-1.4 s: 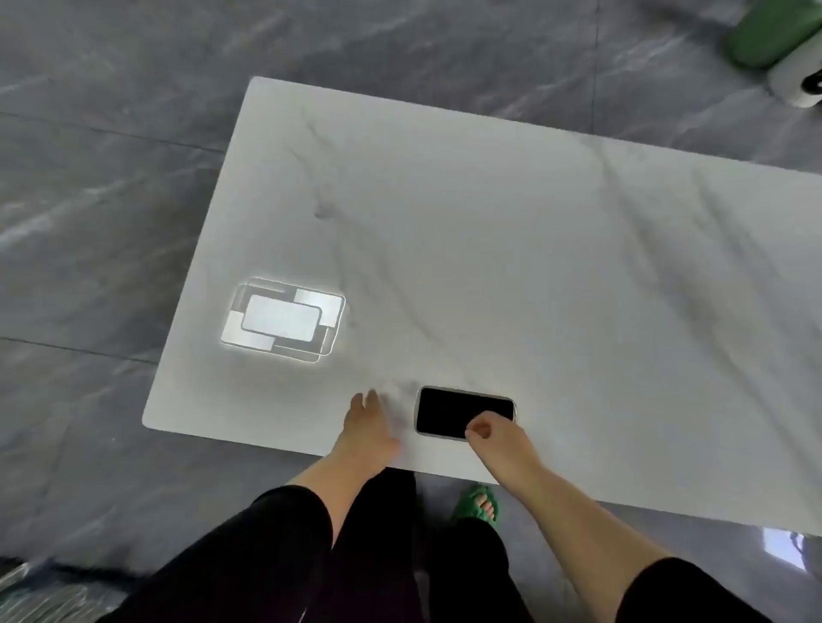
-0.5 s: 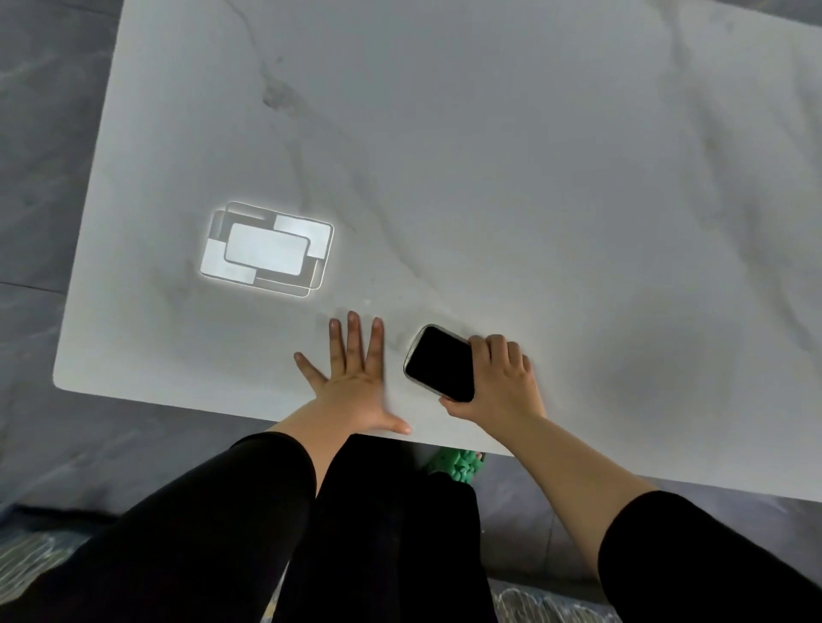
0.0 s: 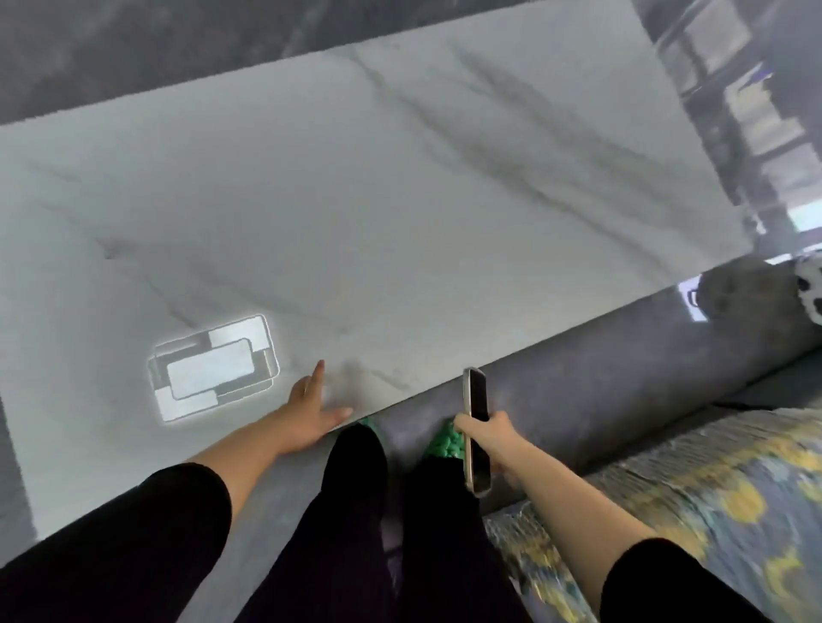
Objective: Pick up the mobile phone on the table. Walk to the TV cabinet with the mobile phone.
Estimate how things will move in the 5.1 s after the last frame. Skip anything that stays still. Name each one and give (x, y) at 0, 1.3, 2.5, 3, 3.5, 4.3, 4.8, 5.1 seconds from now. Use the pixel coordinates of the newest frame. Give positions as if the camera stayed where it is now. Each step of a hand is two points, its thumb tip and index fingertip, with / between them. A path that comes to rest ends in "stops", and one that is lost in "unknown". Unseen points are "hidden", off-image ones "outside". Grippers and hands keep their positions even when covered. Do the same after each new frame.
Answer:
black smartphone in a pale case: (477, 430) outside outside outside outside outside outside outside
left hand: (351, 410)/(319, 360) (787, 325)/(778, 333) outside outside outside outside outside outside
right hand: (453, 420)/(475, 422) outside outside outside outside outside outside outside

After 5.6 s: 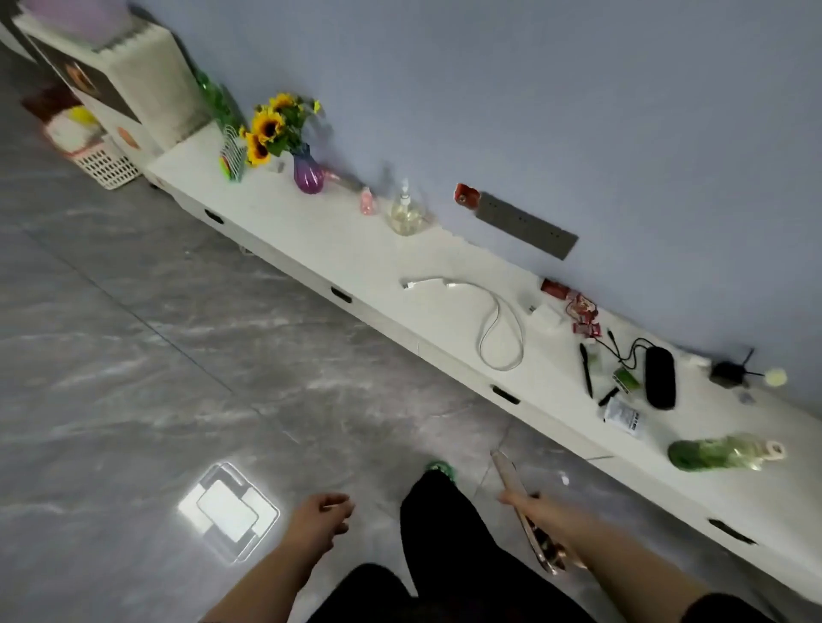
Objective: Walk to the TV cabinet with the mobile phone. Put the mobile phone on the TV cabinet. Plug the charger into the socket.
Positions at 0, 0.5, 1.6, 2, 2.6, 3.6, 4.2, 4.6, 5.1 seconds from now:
black smartphone in a pale case: (527, 511) (450, 328) (460, 303) (466, 297) (458, 299) stops
white charger plug: (545, 319) (545, 319) (545, 319) (545, 319) hidden (483, 229) (486, 214) stops
left hand: (351, 506)/(350, 504) (333, 321)/(334, 324) (429, 300)/(416, 255) (435, 297)/(422, 252) (443, 294)/(443, 251) stops
right hand: (497, 490)/(517, 505) (430, 316)/(444, 344) (445, 300)/(475, 314) (448, 292)/(484, 307) (530, 315)/(551, 296) (483, 219)/(479, 230) (487, 207)/(480, 215) stops

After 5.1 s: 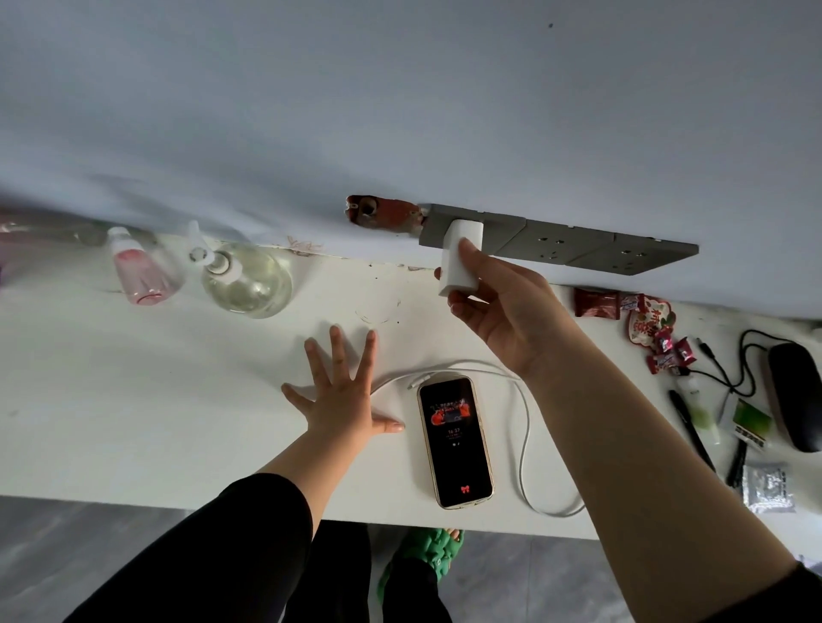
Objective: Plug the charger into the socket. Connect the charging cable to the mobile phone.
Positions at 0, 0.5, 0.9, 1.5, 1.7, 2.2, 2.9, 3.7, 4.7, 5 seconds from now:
white charging cable: (528, 426) (528, 426) (528, 426) (582, 374) (619, 406) (476, 419) (465, 407) (467, 390) (533, 439) (533, 439)
left hand: (409, 426)/(370, 331) (403, 422)/(368, 333) (352, 474)/(317, 375) (367, 464)/(315, 374) (406, 442)/(347, 360) (432, 383)/(361, 314) (415, 371)/(363, 318) (402, 406)/(365, 327) (403, 409)/(365, 329) (401, 402)/(377, 334)
right hand: (460, 247)/(450, 266) (492, 271)/(453, 298) (362, 422)/(345, 397) (453, 382)/(449, 372) (470, 368)/(473, 370) (451, 343)/(442, 347) (446, 321)/(432, 328) (449, 311)/(435, 319) (416, 456)/(489, 423) (432, 456)/(489, 433)

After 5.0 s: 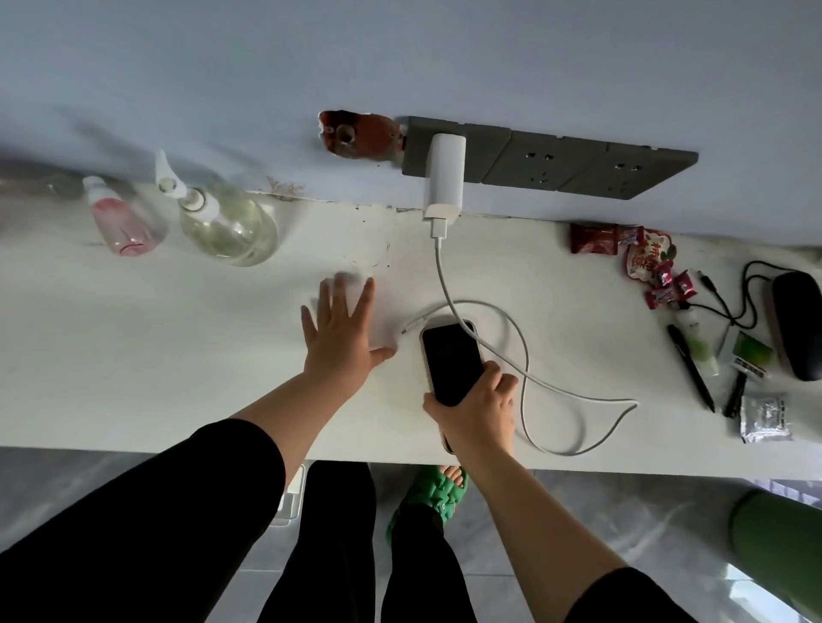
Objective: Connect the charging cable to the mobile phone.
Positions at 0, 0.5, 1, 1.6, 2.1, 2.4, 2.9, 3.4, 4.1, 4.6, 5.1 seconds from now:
black smartphone in a pale case: (457, 379) (489, 399) (527, 468) (750, 428) (753, 377) (779, 369) outside (821, 374) outside (715, 522) (407, 384)
white charging cable: (527, 376) (529, 378) (570, 387) outside outside outside outside outside outside outside outside
left hand: (394, 345)/(367, 278) (426, 352)/(438, 322) (410, 414)/(419, 390) (534, 537)/(603, 597) outside outside outside outside (715, 617)/outside (375, 200)/(584, 271) (251, 280)/(356, 263)
right hand: (427, 395)/(484, 372) (454, 396)/(502, 398) (505, 456)/(484, 441) outside/(619, 330) outside/(682, 260) outside/(718, 239) outside/(756, 233) outside/(708, 255) outside/(718, 256) outside/(572, 452) (430, 542)/(509, 359)

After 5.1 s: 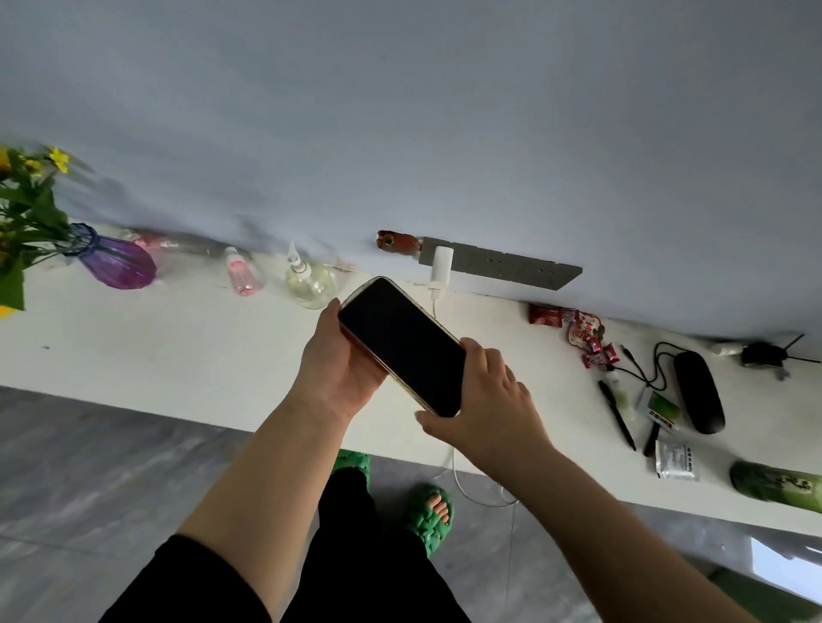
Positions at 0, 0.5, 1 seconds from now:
black smartphone in a pale case: (408, 347) (356, 359) (363, 364)
white charging cable: (478, 501) (445, 462) (467, 379)
left hand: (353, 300)/(392, 301) (322, 388)/(322, 299) (328, 375)/(330, 335)
right hand: (411, 413)/(453, 345) (397, 390)/(400, 336) (388, 390)/(397, 341)

